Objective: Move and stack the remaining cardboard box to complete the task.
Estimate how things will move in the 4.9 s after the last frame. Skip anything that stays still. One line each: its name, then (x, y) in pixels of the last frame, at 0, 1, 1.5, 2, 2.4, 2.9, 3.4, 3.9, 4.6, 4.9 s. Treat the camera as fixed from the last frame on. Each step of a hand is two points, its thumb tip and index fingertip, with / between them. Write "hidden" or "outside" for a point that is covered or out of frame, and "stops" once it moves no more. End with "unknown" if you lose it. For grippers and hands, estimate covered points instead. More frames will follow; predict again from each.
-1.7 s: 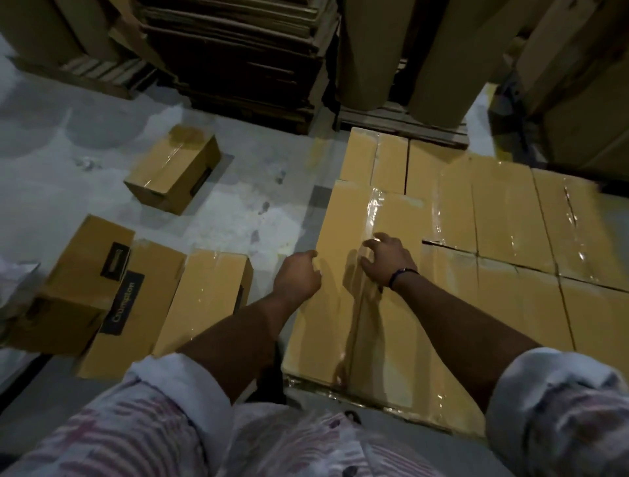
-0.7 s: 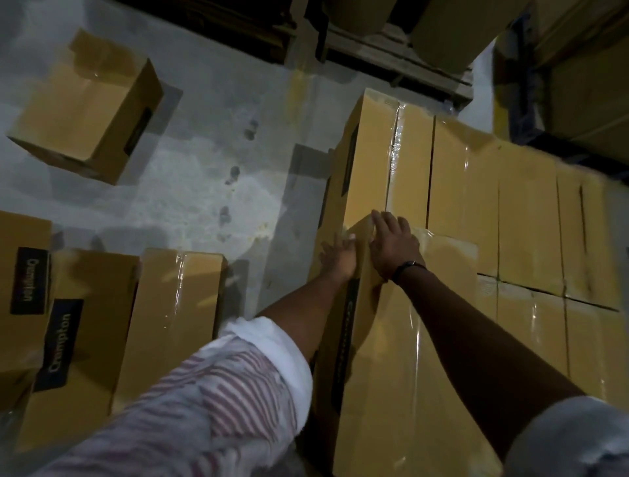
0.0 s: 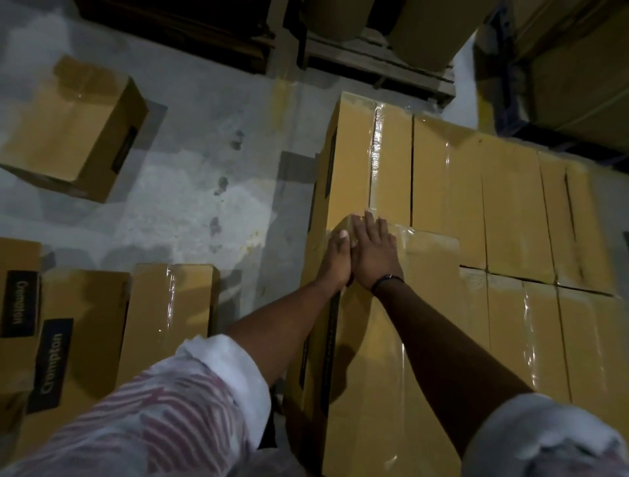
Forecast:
taped brown cardboard box: (395, 349) (386, 367) stops
taped brown cardboard box: (167, 320) (167, 320) (167, 320) (167, 320) (167, 320) (167, 320) (172, 336) (183, 336) (141, 383) (139, 412)
left hand: (349, 228)/(348, 232) (383, 439)/(355, 392) outside/(354, 425) outside outside (85, 419)/(62, 398) (141, 346)/(128, 331) (155, 339)/(140, 320) (59, 401)/(28, 353) outside
right hand: (353, 240)/(356, 215) (412, 434)/(423, 387) (398, 453)/(414, 406) outside/(225, 436) outside/(150, 432) (151, 393)/(176, 354) (174, 350)/(193, 328) (170, 347)/(189, 325) (92, 411)/(137, 366) outside/(135, 417)

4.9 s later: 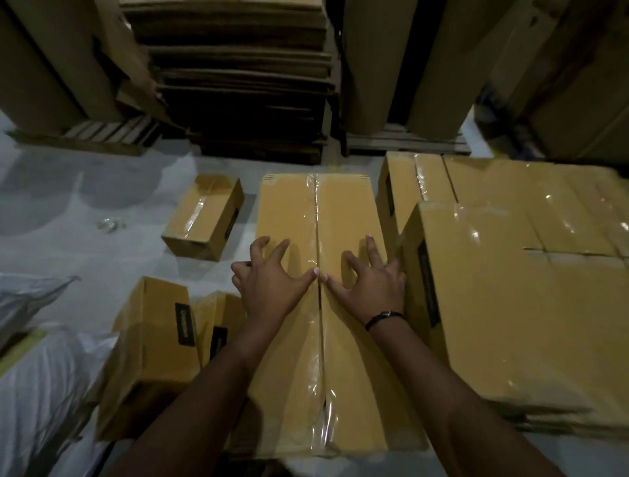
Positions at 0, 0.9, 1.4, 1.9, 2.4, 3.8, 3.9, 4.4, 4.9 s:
taped brown cardboard box: (319, 305) outside outside outside (622, 312) outside outside outside outside
left hand: (317, 266)/(285, 239) outside outside outside outside (605, 411)/(605, 371) (612, 413)/(601, 373) (628, 402)/(600, 374) (624, 397)/(616, 395)
right hand: (323, 275)/(344, 255) outside outside outside outside outside outside outside outside

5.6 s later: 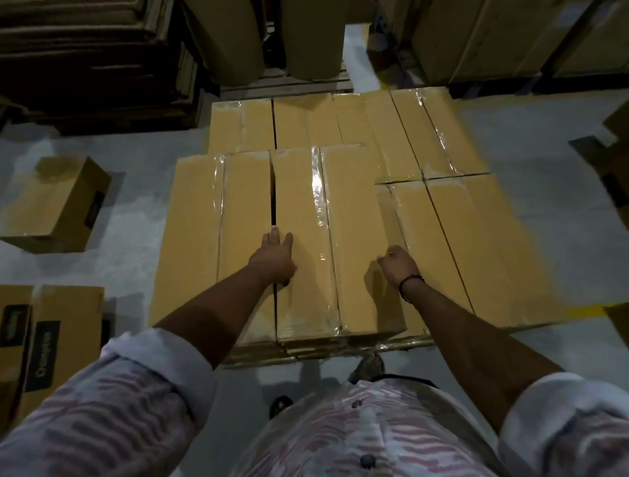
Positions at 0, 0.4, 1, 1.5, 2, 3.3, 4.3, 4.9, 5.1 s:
left hand: (296, 264)/(287, 231) (303, 258)/(285, 214) (297, 255)/(285, 214) (297, 255)/(284, 216) (297, 276)/(282, 238) (298, 241)/(279, 213) (290, 236)/(279, 206) (292, 262)/(279, 228) (295, 296)/(279, 259)
right hand: (379, 256)/(389, 248) (376, 206)/(387, 202) (354, 210)/(377, 191) (317, 265)/(325, 234) (317, 282)/(329, 251) (314, 257)/(322, 229) (301, 238)/(321, 215) (309, 316)/(332, 283) (315, 342)/(334, 305)

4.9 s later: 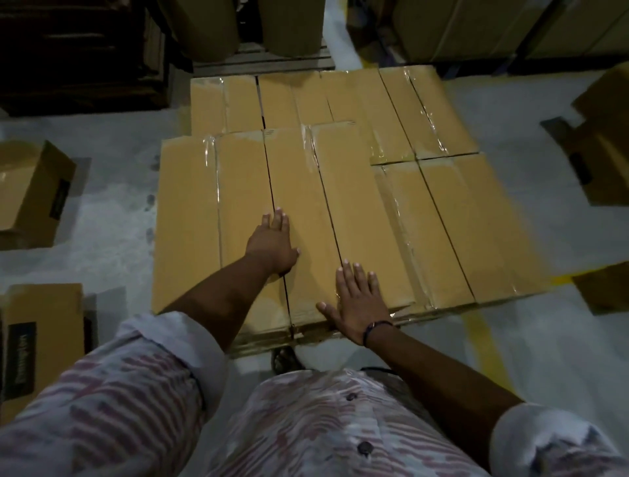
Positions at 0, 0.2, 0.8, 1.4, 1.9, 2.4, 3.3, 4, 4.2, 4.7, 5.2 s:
taped brown cardboard box: outside outside outside outside outside outside outside (31, 353) (25, 367) (40, 319) (61, 192)
left hand: (299, 248)/(283, 213) (306, 282)/(286, 245) (295, 384)/(271, 341) outside outside outside outside outside outside outside outside
right hand: (322, 301)/(341, 267) (331, 327)/(345, 289) (306, 381)/(316, 330) (33, 453)/(65, 383) outside outside outside outside outside outside outside

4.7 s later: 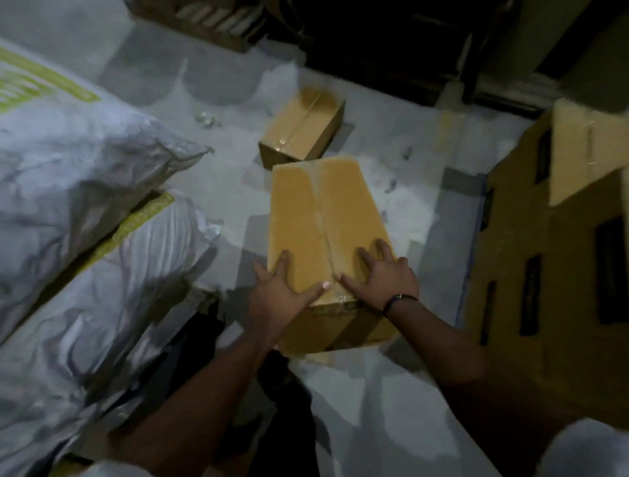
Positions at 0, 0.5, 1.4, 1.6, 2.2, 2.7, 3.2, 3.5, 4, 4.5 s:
taped brown cardboard box: (326, 251) (589, 195) outside outside outside outside outside outside outside outside
left hand: (333, 280)/(287, 248) outside outside outside outside outside outside outside outside outside
right hand: (338, 273)/(361, 247) outside outside outside outside outside outside outside outside outside

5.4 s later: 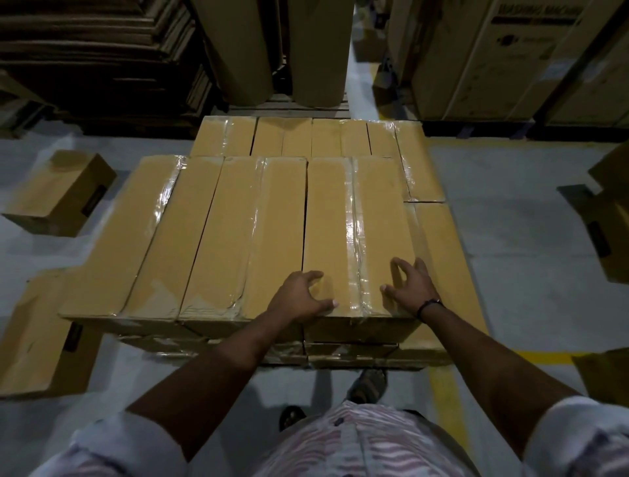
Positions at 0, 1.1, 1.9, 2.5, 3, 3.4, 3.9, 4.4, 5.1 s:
left hand: (338, 304)/(319, 273) (316, 325)/(315, 287) (324, 302)/(308, 266) (334, 268)/(311, 229) (331, 257)/(312, 219) (327, 248)/(316, 201) (317, 246)/(312, 201) (316, 244)/(312, 200) (313, 261)/(312, 214)
right hand: (383, 287)/(395, 260) (382, 300)/(391, 267) (386, 307)/(403, 278) (386, 254)/(394, 229) (379, 229)/(388, 225) (396, 211)/(411, 202) (376, 209)/(397, 203) (370, 229)/(393, 210) (378, 267)/(404, 248)

